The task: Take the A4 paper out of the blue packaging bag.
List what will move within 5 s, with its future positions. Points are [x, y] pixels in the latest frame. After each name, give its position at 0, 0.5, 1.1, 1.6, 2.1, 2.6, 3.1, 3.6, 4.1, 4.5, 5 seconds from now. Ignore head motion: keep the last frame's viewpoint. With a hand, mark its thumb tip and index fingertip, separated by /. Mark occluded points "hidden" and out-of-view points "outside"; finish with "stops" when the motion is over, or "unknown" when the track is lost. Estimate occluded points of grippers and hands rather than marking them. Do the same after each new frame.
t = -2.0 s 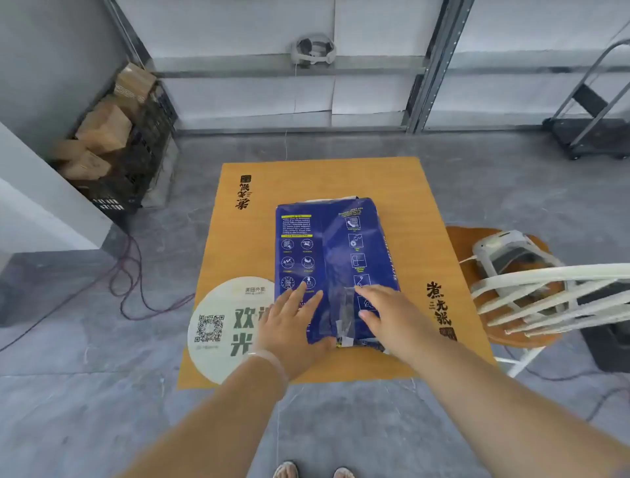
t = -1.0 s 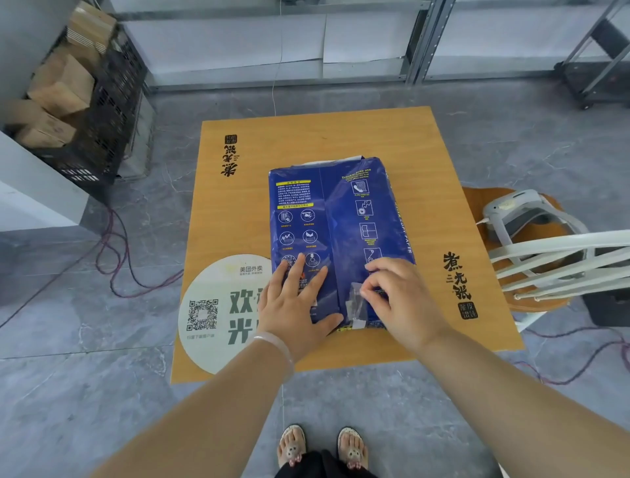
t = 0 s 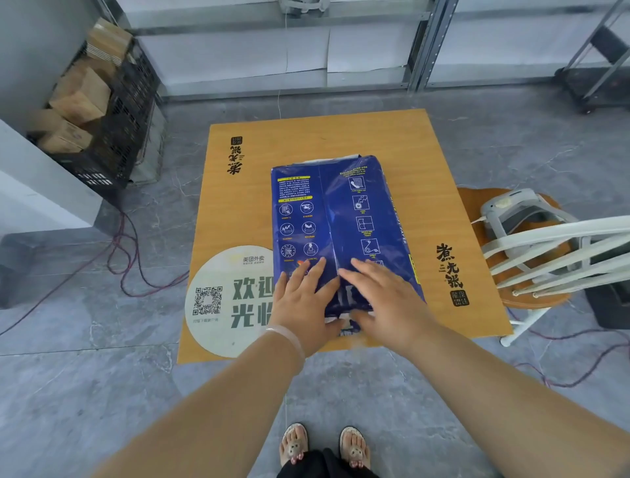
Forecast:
stack of white A4 paper: hidden [343, 264] [343, 264] [343, 264] [343, 264] [343, 264] [345, 262] [347, 273] [348, 282] [349, 284] [360, 319]
left hand: [348, 315]/[340, 271] [325, 295]/[341, 265] [267, 260]/[281, 243] [271, 271]/[280, 264] [307, 293]/[295, 252] [293, 296]/[299, 297] [307, 293]/[315, 315] [310, 316]/[303, 318] [305, 317]/[302, 316] [299, 307]/[301, 315] [295, 344]/[308, 362]
right hand: [348, 309]/[341, 267] [378, 286]/[366, 274] [454, 264]/[440, 221] [408, 292]/[383, 250] [389, 286]/[394, 249] [395, 295]/[398, 301] [383, 280]/[383, 309] [393, 303]/[395, 305] [400, 307]/[398, 308] [405, 300]/[400, 303] [424, 331]/[417, 330]

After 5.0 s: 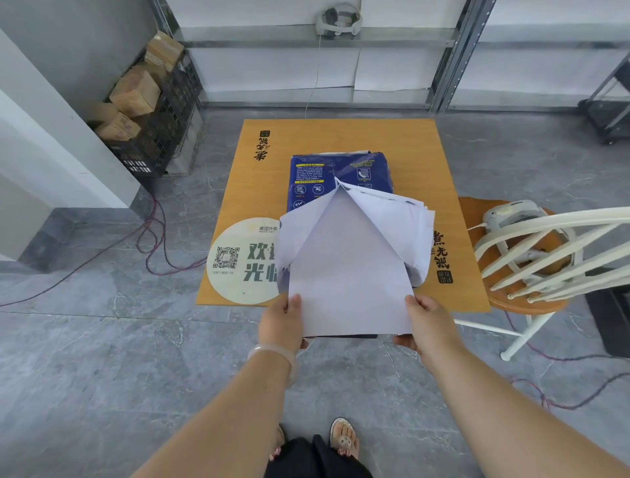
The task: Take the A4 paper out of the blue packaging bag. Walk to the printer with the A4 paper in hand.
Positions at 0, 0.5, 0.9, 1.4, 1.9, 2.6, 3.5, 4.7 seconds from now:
stack of white A4 paper: [348, 265] [343, 347] [316, 400] hidden hidden hidden hidden hidden
left hand: [294, 293]/[304, 308] [267, 398]/[277, 409] outside unknown
right hand: [407, 297]/[401, 297] [421, 424]/[408, 417] outside unknown

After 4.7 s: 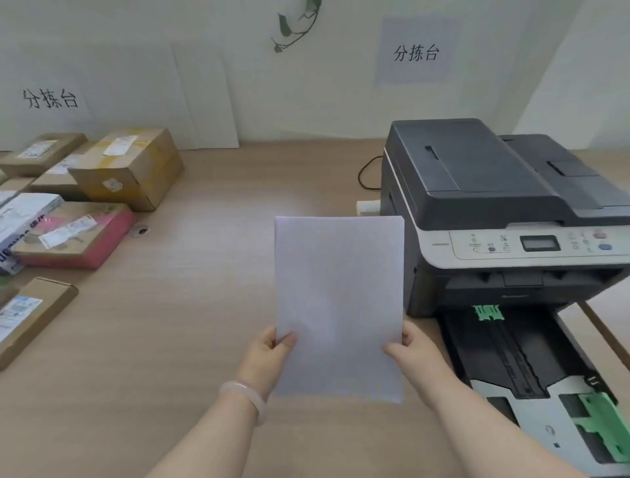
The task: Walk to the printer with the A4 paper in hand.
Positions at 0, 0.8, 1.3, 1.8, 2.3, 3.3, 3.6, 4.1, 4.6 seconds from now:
stack of white A4 paper: [339, 307] [329, 273] [322, 274] [348, 314] [347, 334] [342, 303] [355, 290] [362, 287] [457, 309]
left hand: [294, 336]/[300, 334] [299, 305]/[305, 306] [305, 308]/[306, 301] [294, 340]/[294, 334] [297, 361]/[300, 360] [264, 322]/[271, 313] [317, 319]/[322, 322] [327, 312]/[332, 325] [401, 318]/[410, 321]
right hand: [387, 350]/[378, 332] [379, 300]/[375, 301] [364, 312]/[356, 305] [404, 345]/[396, 347] [398, 366]/[391, 363] [378, 321]/[367, 318] [388, 323]/[378, 319] [402, 316]/[395, 313] [547, 332]/[526, 327]

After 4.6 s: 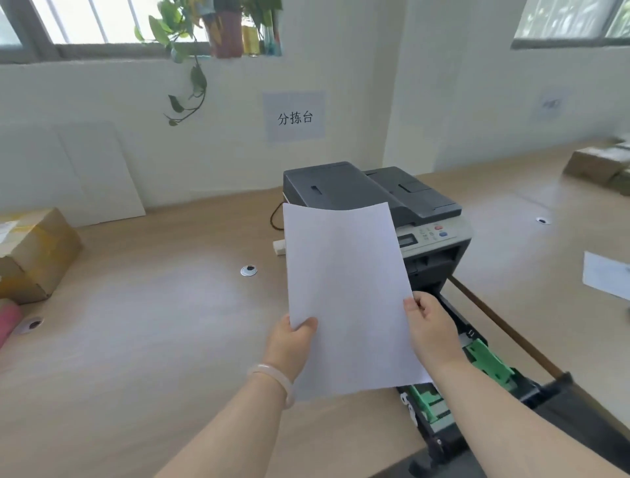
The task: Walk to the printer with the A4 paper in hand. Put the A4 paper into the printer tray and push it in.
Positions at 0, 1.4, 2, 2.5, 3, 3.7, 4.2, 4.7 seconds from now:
stack of white A4 paper: [351, 299] [461, 359] [440, 347] stops
left hand: [314, 319]/[322, 319] [422, 362]/[407, 368] [410, 345]/[394, 356] [407, 360]/[410, 365] [414, 382]/[399, 359] [414, 378]/[395, 358] [407, 384]/[399, 380] [402, 383]/[387, 367]
right hand: [409, 296]/[399, 298] [496, 337]/[498, 345] [467, 327]/[462, 330] [489, 331]/[477, 330] [485, 344]/[479, 338] [488, 349]/[479, 336] stops

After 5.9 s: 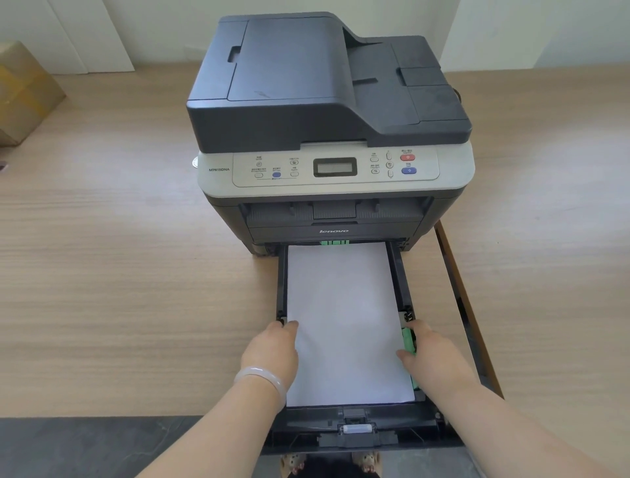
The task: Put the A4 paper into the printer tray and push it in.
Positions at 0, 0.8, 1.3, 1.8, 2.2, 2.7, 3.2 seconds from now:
stack of white A4 paper: [344, 319] [344, 319] [344, 319] [344, 319] [344, 319] [338, 296] [335, 262]
black printer paper tray: [348, 339] [348, 339] [346, 336] [346, 336] [346, 336] [342, 313] [338, 284]
left hand: [284, 343]/[293, 316] [308, 450]/[305, 343] [303, 446]/[313, 368] [303, 444]/[301, 358] [285, 458]/[287, 407] [271, 412]/[280, 364] [276, 325]/[227, 263]
right hand: [401, 348]/[407, 318] [409, 453]/[391, 346] [403, 449]/[384, 360] [402, 457]/[387, 361] [419, 447]/[401, 377] [408, 399]/[394, 347] [405, 331]/[435, 267]

